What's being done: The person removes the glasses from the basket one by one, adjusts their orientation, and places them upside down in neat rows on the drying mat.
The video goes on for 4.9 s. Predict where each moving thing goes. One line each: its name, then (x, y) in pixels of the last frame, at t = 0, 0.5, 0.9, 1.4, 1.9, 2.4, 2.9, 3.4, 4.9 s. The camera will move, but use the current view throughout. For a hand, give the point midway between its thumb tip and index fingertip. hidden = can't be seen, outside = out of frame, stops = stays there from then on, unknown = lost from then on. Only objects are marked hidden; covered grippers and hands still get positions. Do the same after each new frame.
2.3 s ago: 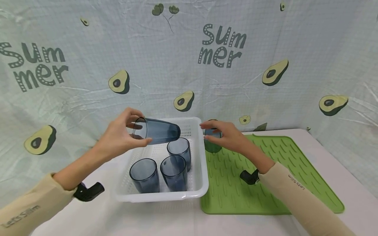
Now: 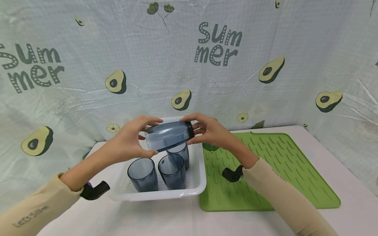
blue translucent drinking glass: (169, 135) (169, 133) (168, 131) (168, 131) (172, 130) (181, 127) (186, 131) (197, 131) (235, 134)
left hand: (157, 137) (161, 139) (161, 137) (161, 136) (163, 133) (158, 138) (149, 146) (146, 154) (143, 166)
right hand: (182, 131) (180, 125) (176, 120) (171, 122) (174, 122) (185, 119) (191, 118) (203, 118) (237, 124)

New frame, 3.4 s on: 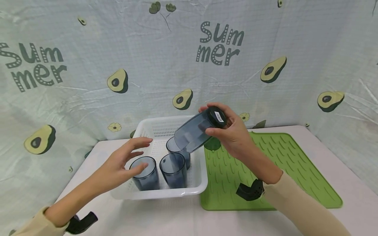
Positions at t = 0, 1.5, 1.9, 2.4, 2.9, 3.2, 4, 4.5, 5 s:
blue translucent drinking glass: (199, 130) (236, 133) (242, 134) (244, 133) (243, 135) (242, 135) (239, 134) (236, 133) (233, 133)
blue translucent drinking glass: (145, 174) (145, 174) (145, 174) (146, 170) (148, 165) (149, 160) stops
left hand: (148, 152) (145, 165) (148, 165) (149, 159) (149, 157) (150, 153) stops
right hand: (205, 117) (238, 124) (243, 124) (244, 123) (242, 124) (239, 125) (234, 124) (231, 122) (227, 123)

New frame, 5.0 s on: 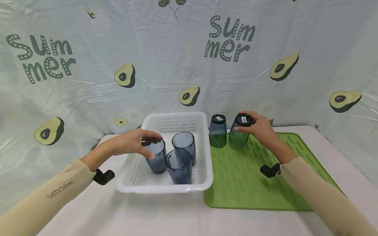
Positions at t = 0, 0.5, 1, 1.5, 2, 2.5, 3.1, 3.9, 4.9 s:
blue translucent drinking glass: (155, 155) (155, 155) (155, 155) (156, 155) (155, 155) (154, 155) (155, 156) (152, 148) (144, 144)
left hand: (157, 148) (157, 147) (157, 148) (157, 147) (157, 147) (156, 148) (154, 150) (151, 145) (140, 140)

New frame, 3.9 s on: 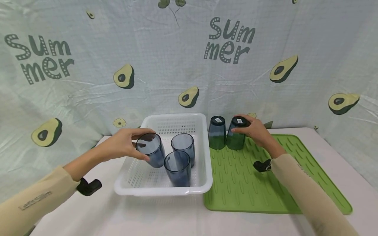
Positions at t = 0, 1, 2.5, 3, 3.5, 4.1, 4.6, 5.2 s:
blue translucent drinking glass: (151, 150) (143, 146) (146, 138) (145, 136) (147, 136) (149, 132) (155, 131) (165, 129)
left hand: (151, 146) (139, 141) (134, 134) (133, 133) (139, 130) (140, 128) (139, 132) (152, 131)
right hand: (231, 123) (231, 123) (230, 121) (224, 121) (222, 126) (220, 130) (215, 133) (198, 133)

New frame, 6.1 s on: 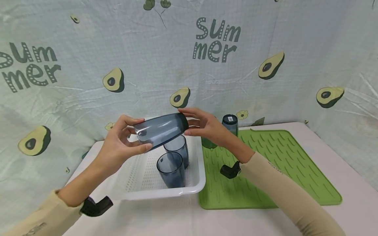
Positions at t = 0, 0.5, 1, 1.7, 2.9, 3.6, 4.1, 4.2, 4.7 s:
blue translucent drinking glass: (161, 130) (166, 132) (166, 139) (164, 140) (168, 138) (174, 132) (180, 130) (182, 130) (196, 132)
left hand: (146, 136) (149, 138) (155, 144) (154, 147) (160, 146) (166, 142) (171, 139) (172, 139) (167, 143)
right hand: (180, 121) (185, 125) (184, 131) (179, 131) (174, 131) (174, 120) (180, 118) (181, 118) (193, 123)

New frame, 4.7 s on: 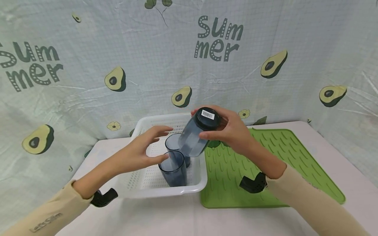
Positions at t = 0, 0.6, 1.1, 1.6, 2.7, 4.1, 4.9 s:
blue translucent drinking glass: (198, 132) (214, 132) (229, 133) (242, 136) (259, 136) stops
left hand: (168, 142) (163, 142) (160, 143) (159, 142) (155, 140) (170, 138) (176, 142)
right hand: (194, 123) (211, 125) (226, 127) (239, 128) (255, 128) stops

